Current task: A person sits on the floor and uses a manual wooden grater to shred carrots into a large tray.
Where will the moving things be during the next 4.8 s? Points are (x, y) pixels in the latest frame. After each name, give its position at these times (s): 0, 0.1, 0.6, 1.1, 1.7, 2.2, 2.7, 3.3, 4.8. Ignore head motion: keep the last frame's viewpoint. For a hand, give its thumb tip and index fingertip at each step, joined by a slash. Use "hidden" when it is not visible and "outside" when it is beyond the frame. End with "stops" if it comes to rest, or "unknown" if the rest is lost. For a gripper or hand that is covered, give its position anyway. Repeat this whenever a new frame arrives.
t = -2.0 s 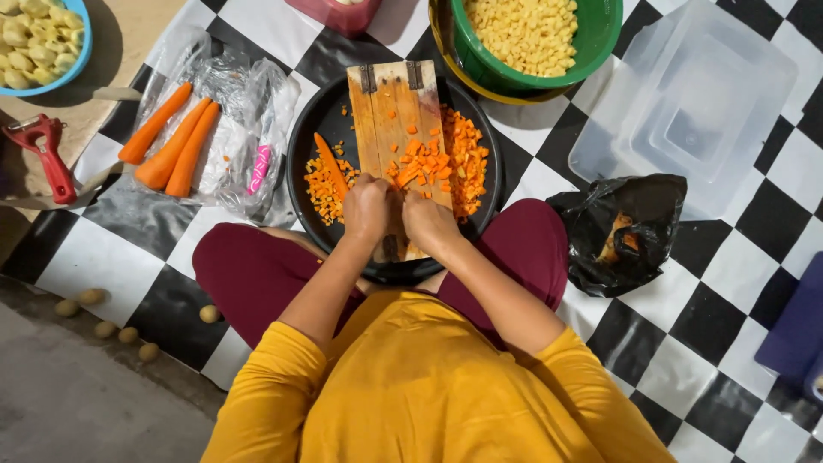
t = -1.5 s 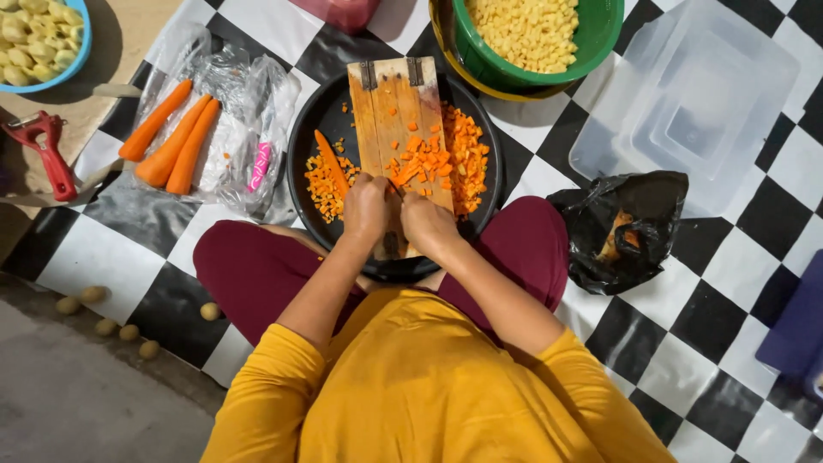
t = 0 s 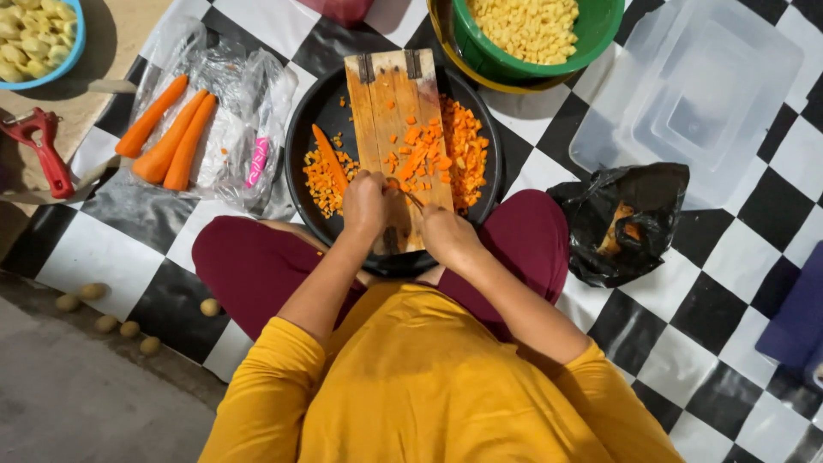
knife with pinkish-red handle: (415, 202) (405, 199) (398, 197) (395, 199) (401, 213) (406, 220) (422, 235) (434, 214) (463, 206)
bunch of cut carrot strips: (401, 176) (400, 181) (399, 180) (396, 185) (391, 188) (388, 189) (394, 189) (409, 172) (425, 117)
left hand: (391, 194)/(384, 197) (390, 195)/(384, 197) (387, 199)/(381, 201) (381, 199)/(375, 208) (377, 201)/(376, 208) (373, 202)/(376, 214) (388, 198)/(381, 199) (420, 205)/(417, 206) (463, 141)/(450, 105)
right hand: (423, 221)/(430, 224) (414, 214)/(418, 218) (398, 219)/(413, 216) (397, 218)/(409, 222) (407, 230)/(415, 232) (411, 237)/(417, 237) (426, 256)/(436, 252) (434, 232)/(443, 240) (458, 214)/(447, 226)

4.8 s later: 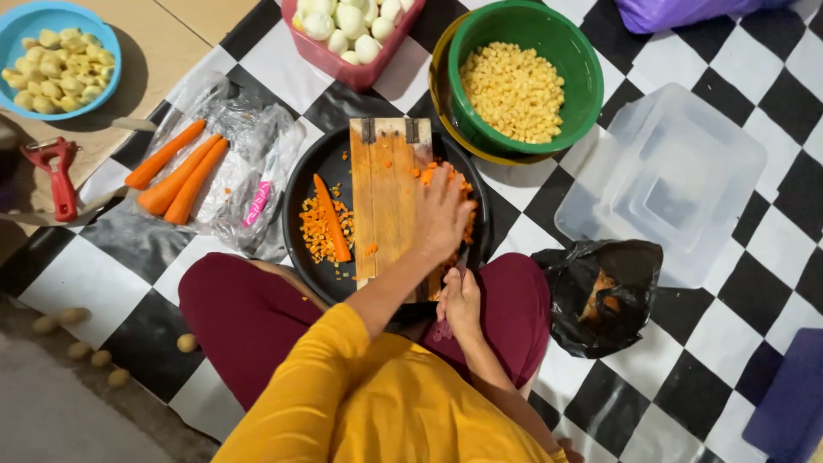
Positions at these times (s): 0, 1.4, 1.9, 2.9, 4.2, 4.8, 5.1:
knife with pinkish-red handle: (462, 261) (453, 237) (419, 217) (418, 227) (437, 233) (414, 195) (411, 193)
long peeled carrot piece: (332, 219) (366, 203) (404, 211) (407, 208) (416, 210) (410, 196) (410, 193)
left hand: (466, 201)/(455, 170) (370, 206)/(374, 189) (400, 208)/(397, 209) (398, 197)/(397, 204) (421, 218)/(410, 216) (402, 188)/(403, 180) (402, 191)/(403, 180)
right hand: (457, 269)/(445, 279) (448, 239)/(442, 249) (419, 227)/(424, 234) (427, 244)/(425, 245) (434, 242)/(440, 250) (419, 217)/(416, 212) (415, 195)/(413, 205)

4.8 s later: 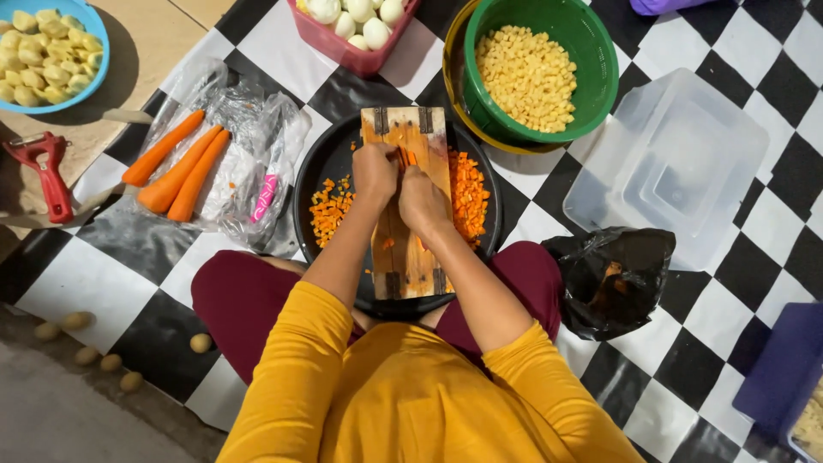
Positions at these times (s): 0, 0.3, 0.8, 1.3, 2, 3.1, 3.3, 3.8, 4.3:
knife with pinkish-red handle: (406, 165) (404, 161) (410, 174) (411, 188) (439, 273) (441, 267) (436, 217) (445, 188) (454, 202)
long peeled carrot piece: (401, 167) (402, 164) (408, 165) (411, 173) (416, 193) (414, 194) (414, 195) (417, 198) (411, 182)
left hand: (393, 159)/(394, 151) (394, 163)/(394, 152) (395, 156)/(394, 146) (404, 155)/(408, 145) (406, 159)/(410, 146) (404, 163)/(406, 141) (395, 160)/(390, 136) (421, 170)/(390, 170) (411, 180)/(404, 179)
right hand: (411, 186)/(408, 183) (409, 162)/(406, 174) (415, 197)/(410, 198) (415, 207)/(415, 211) (439, 278)/(444, 290) (438, 277)/(444, 290) (433, 230)/(438, 240) (437, 198)/(442, 206) (453, 212)/(452, 224)

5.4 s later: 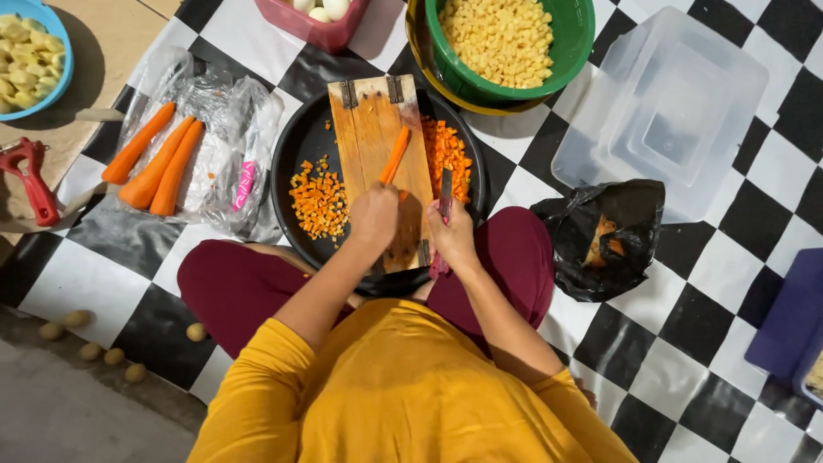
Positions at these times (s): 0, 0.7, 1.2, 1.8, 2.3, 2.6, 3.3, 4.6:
knife with pinkish-red handle: (445, 203) (454, 214) (440, 196) (423, 159) (421, 161) (424, 157) (429, 168) (422, 173)
long peeled carrot piece: (390, 174) (392, 148) (368, 170) (369, 165) (368, 167) (369, 167) (369, 167) (362, 164)
left hand: (387, 199)/(387, 202) (406, 162)/(383, 149) (397, 160)/(393, 151) (396, 155)/(390, 156) (401, 161)/(397, 157) (402, 165)/(397, 158) (399, 156)/(391, 164) (396, 157)/(385, 161)
right hand: (431, 211)/(431, 208) (442, 222)/(440, 221) (437, 202)/(435, 211) (420, 172)/(433, 178) (417, 175)/(430, 182) (420, 166)/(431, 176) (426, 179)/(437, 191) (420, 186)/(433, 195)

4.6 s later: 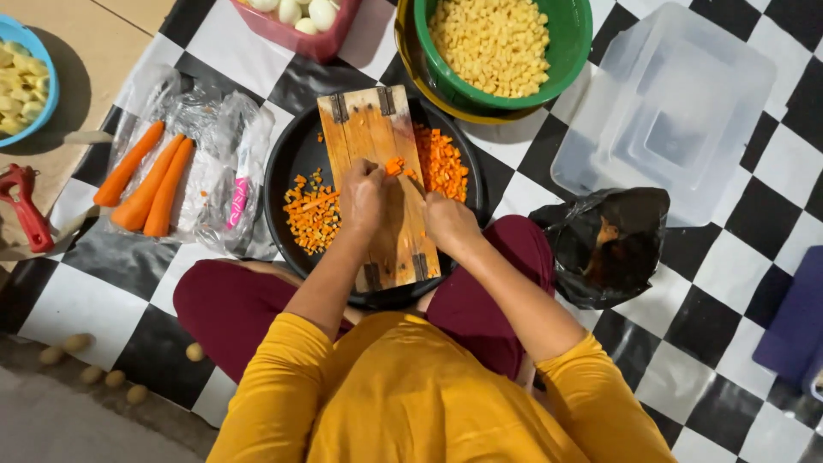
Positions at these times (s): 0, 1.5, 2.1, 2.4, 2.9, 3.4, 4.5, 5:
knife with pinkish-red handle: (420, 190) (397, 185) (392, 187) (404, 201) (397, 200) (392, 202) (389, 198) (388, 205)
long peeled carrot piece: (360, 184) (357, 194) (356, 195) (360, 195) (360, 196) (363, 194) (366, 190) (372, 205)
left hand: (394, 176)/(383, 180) (384, 174)/(380, 186) (380, 178)/(374, 189) (385, 190)/(374, 192) (375, 181)/(366, 187) (378, 191)/(368, 195) (377, 196)/(369, 190) (378, 202)/(367, 211)
right hand: (419, 204)/(432, 212) (398, 194)/(411, 203) (393, 198)/(406, 207) (404, 212)/(415, 220) (396, 208)/(410, 217) (393, 211)/(403, 221) (395, 211)/(400, 223) (390, 218)/(403, 225)

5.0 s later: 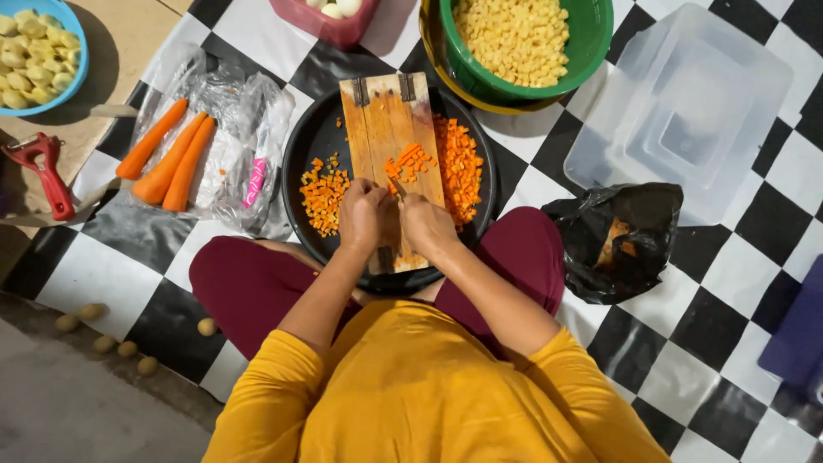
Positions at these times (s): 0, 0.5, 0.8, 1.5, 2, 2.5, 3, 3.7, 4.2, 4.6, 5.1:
knife with pinkish-red handle: (400, 193) (403, 197) (413, 209) (402, 204) (425, 214) (410, 205) (406, 206) (417, 221) (413, 230) (402, 208) (401, 207)
left hand: (390, 190)/(378, 198) (389, 191)/(378, 196) (391, 198)/(380, 195) (386, 200)/(381, 202) (404, 208)/(399, 199) (400, 208)/(396, 199) (397, 205)/(392, 201) (393, 207)/(386, 209) stops
right hand: (401, 206)/(414, 213) (403, 209)/(417, 217) (411, 222)/(425, 227) (400, 216)/(413, 223) (423, 229)/(439, 239) (412, 219)/(426, 226) (406, 215)/(419, 225) (416, 235)/(431, 244) (414, 237)/(429, 248) (408, 220)/(416, 228) (405, 222)/(415, 229)

